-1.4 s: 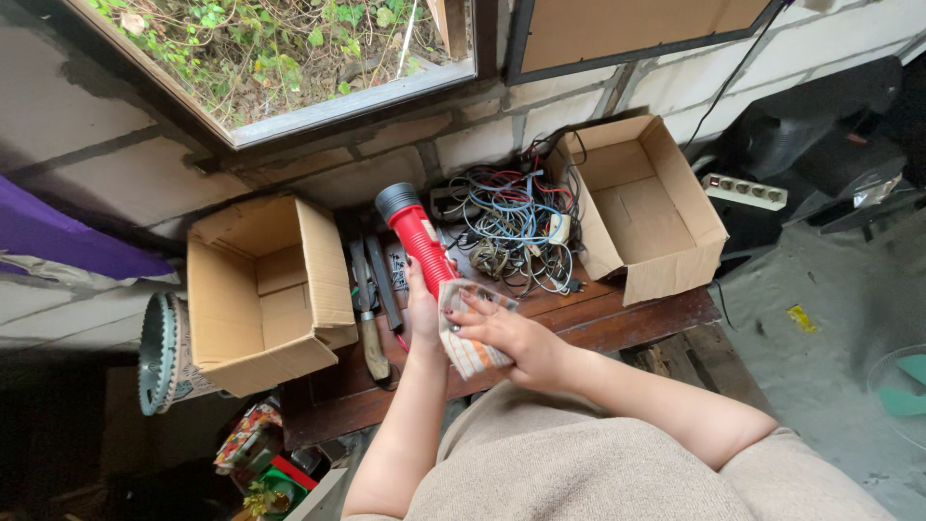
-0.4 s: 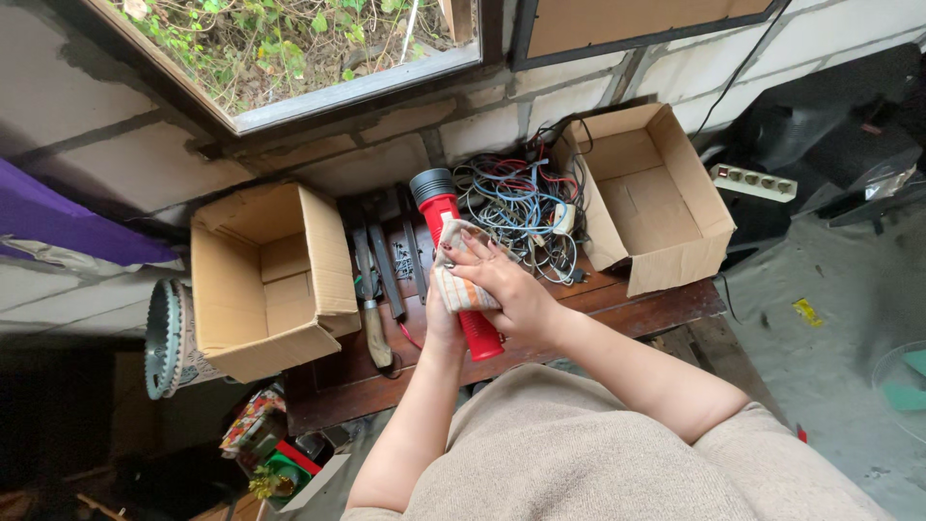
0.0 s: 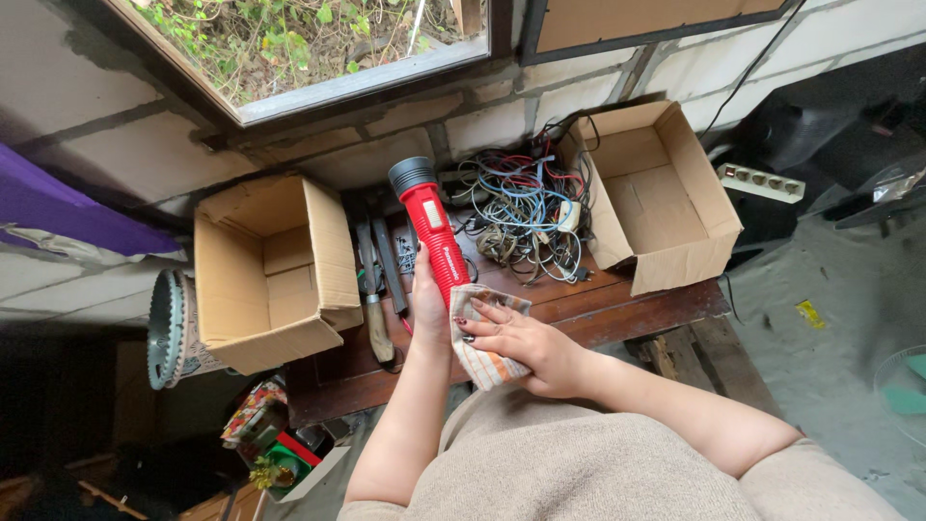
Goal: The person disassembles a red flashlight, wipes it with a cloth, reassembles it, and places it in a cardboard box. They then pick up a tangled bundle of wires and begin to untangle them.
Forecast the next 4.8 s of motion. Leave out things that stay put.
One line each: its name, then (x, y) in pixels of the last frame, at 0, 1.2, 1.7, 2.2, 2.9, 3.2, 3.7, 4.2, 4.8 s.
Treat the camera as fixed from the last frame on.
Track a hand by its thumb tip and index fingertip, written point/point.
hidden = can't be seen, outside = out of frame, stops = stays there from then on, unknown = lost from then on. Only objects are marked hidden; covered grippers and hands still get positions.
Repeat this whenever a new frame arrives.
red flashlight: (444, 253) (480, 275) (480, 278) (482, 279) (470, 284) (469, 280) (465, 283) (470, 276) (444, 254)
white cloth with orange stripes: (488, 334) (480, 197) (484, 247) (482, 220) (479, 229) (478, 246) (470, 242) (482, 230) (480, 334)
left hand: (419, 247)/(446, 241) (463, 267)/(479, 251) (464, 265)/(473, 242) (461, 266)/(481, 257) (446, 263)/(474, 256) (444, 263)/(473, 254) (442, 266)/(470, 254) (447, 251)/(476, 247) (420, 249)/(446, 250)
right hand: (510, 369)/(473, 345) (481, 240)/(472, 198) (487, 281)/(469, 249) (489, 262)/(467, 226) (484, 265)/(469, 237) (489, 273)/(465, 247) (479, 275)/(457, 248) (490, 266)/(472, 239) (501, 368)/(467, 345)

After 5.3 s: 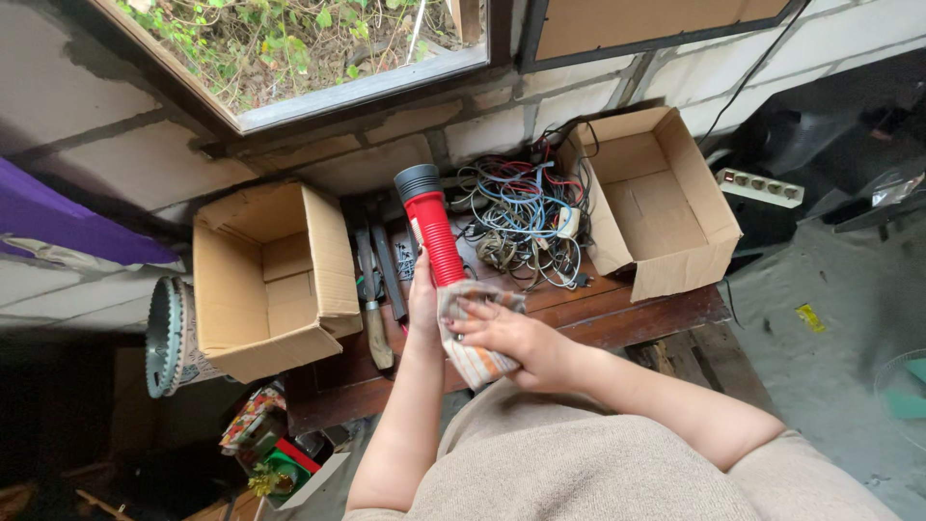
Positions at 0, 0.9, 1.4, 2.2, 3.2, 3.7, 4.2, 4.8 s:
red flashlight: (443, 258) (447, 265) (436, 264) (435, 267) (468, 282) (461, 284) (475, 294) (475, 293)
white cloth with orange stripes: (477, 333) (489, 346) (481, 331) (488, 352) (486, 288) (480, 288) (486, 209) (484, 210)
left hand: (420, 250)/(447, 252) (420, 252)/(457, 242) (411, 254)/(443, 252) (408, 258)/(442, 252) (441, 272)/(467, 259) (435, 275)/(458, 261) (453, 275)/(479, 271) (455, 276)/(479, 268)
right hand: (507, 364)/(463, 343) (511, 379)/(476, 356) (496, 366)/(467, 340) (506, 382)/(475, 363) (504, 323)/(471, 294) (490, 322)/(463, 294) (490, 246)/(477, 212) (487, 248)/(473, 213)

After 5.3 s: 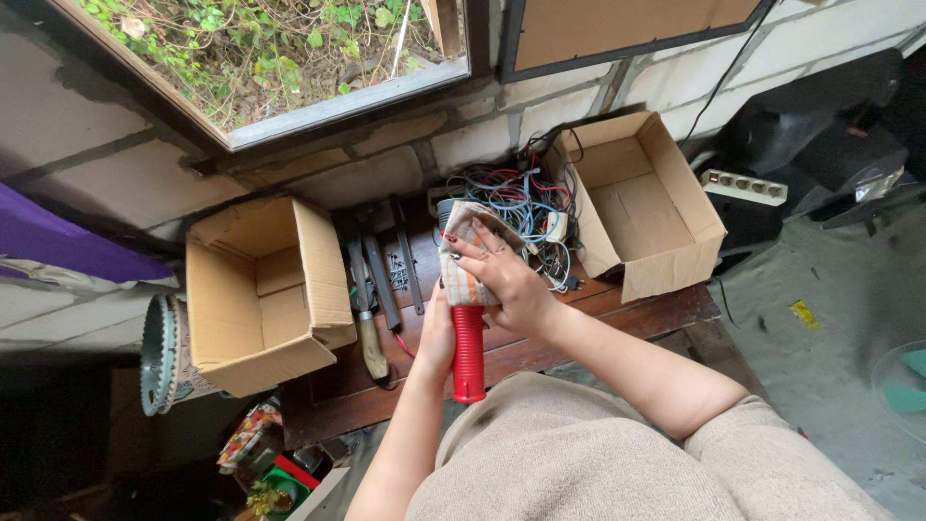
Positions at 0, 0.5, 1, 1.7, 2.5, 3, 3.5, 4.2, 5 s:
red flashlight: (464, 307) (467, 296) (467, 299) (466, 298) (449, 287) (438, 279) (456, 285) (425, 276) (418, 276)
white cloth with orange stripes: (473, 253) (475, 222) (470, 216) (466, 231) (470, 292) (466, 323) (471, 277) (459, 310) (459, 324)
left hand: (444, 284)/(463, 267) (455, 284)/(456, 258) (447, 290)/(462, 263) (443, 283)/(459, 260) (427, 280)/(435, 252) (420, 280)/(433, 257) (433, 279)/(442, 250) (404, 272)/(436, 264) (393, 275)/(421, 261)
right hand: (480, 296)/(459, 259) (483, 256)/(465, 227) (481, 248)/(462, 220) (476, 263)/(460, 238) (488, 323)/(458, 303) (473, 367)/(453, 336) (478, 310)/(458, 286) (472, 346)/(448, 322) (480, 357)/(448, 336)

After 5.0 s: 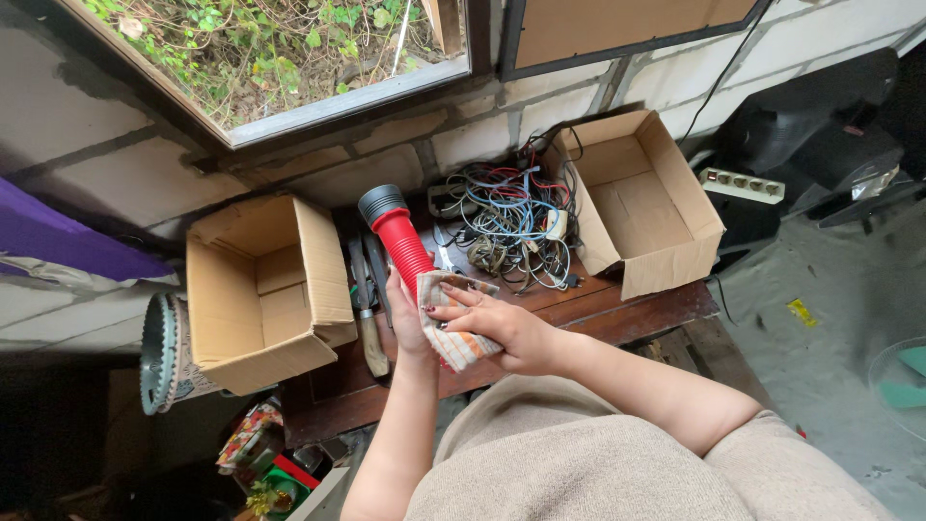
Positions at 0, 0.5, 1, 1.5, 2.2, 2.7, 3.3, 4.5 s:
red flashlight: (417, 272) (415, 270) (438, 276) (442, 275) (439, 268) (441, 269) (461, 290) (462, 288)
white cloth with orange stripes: (457, 318) (463, 348) (462, 303) (470, 310) (471, 320) (467, 315) (464, 233) (468, 258)
left hand: (391, 271)/(420, 257) (384, 265)/(411, 253) (416, 269)/(447, 259) (420, 273)/(426, 249) (421, 263)/(427, 239) (417, 269)/(437, 249) (436, 272)/(444, 245) (438, 272)/(451, 251)
right hand: (479, 352)/(447, 331) (490, 380)/(460, 366) (475, 344)/(450, 315) (480, 343)/(460, 319) (482, 355)/(459, 331) (478, 354)/(453, 327) (472, 264)/(452, 238) (475, 288)/(458, 263)

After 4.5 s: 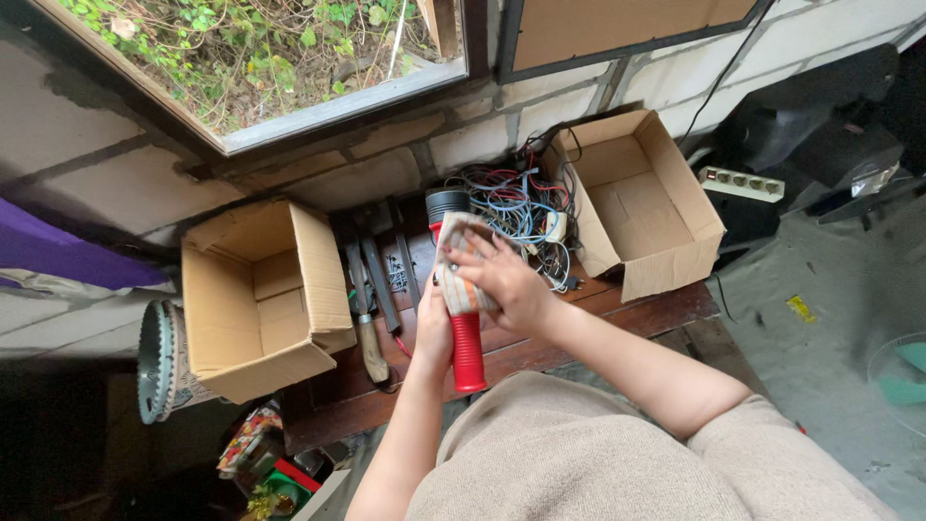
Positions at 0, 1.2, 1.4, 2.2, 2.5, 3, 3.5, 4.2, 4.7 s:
red flashlight: (460, 292) (462, 294) (441, 281) (420, 268) (442, 266) (472, 281) (457, 285) stops
white cloth with orange stripes: (466, 263) (467, 232) (460, 307) (472, 343) (477, 312) (479, 209) (471, 256) (474, 257) (481, 244)
left hand: (436, 277)/(449, 255) (438, 275)/(454, 252) (420, 278)/(433, 254) (401, 261)/(400, 239) (434, 264)/(421, 236) (480, 286)/(448, 252) (472, 288)/(432, 254) (473, 286)/(437, 246) (482, 293)/(447, 242)
right hand: (473, 293)/(456, 268) (471, 264)/(456, 239) (473, 341)/(448, 318) (489, 374)/(464, 356) (486, 343)/(472, 315) (478, 245)/(478, 199) (471, 292)/(468, 246) (483, 287)/(468, 251) (488, 280)/(477, 239)

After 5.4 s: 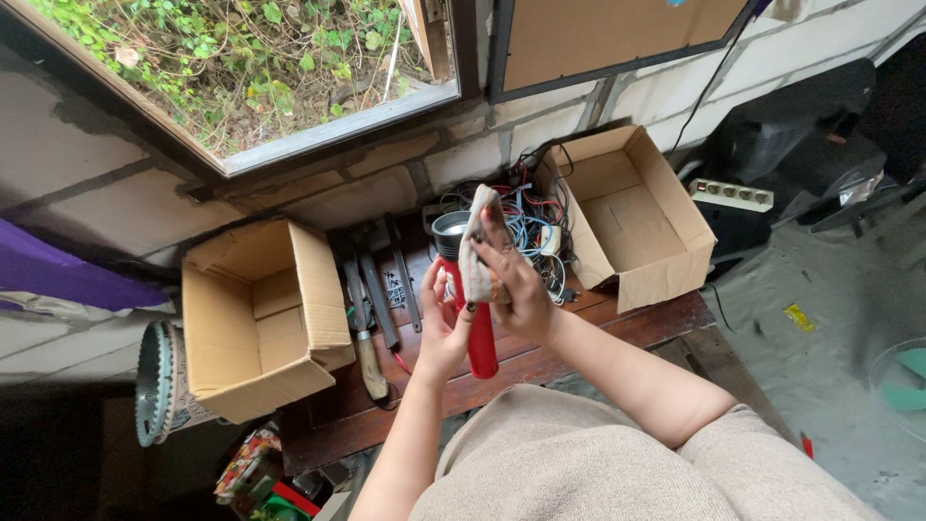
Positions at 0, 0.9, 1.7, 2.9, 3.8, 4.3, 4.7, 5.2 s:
red flashlight: (466, 297) (460, 305) (455, 307) (454, 314) (455, 319) (453, 314) (460, 320) (466, 318)
white cloth with orange stripes: (482, 245) (475, 248) (479, 256) (477, 256) (473, 247) (475, 259) (484, 258) (475, 269)
left hand: (474, 306)/(439, 261) (458, 299)/(441, 259) (469, 309)/(445, 261) (453, 306)/(445, 265) (445, 307)/(447, 268) (449, 308)/(435, 270) (469, 316)/(448, 273) (477, 320)/(456, 277)
right hand: (484, 278)/(475, 239) (482, 283)/(470, 246) (483, 289)/(475, 253) (485, 288)/(474, 251) (482, 277)/(466, 240) (480, 292)/(475, 253) (502, 288)/(474, 246) (477, 295)/(465, 264)

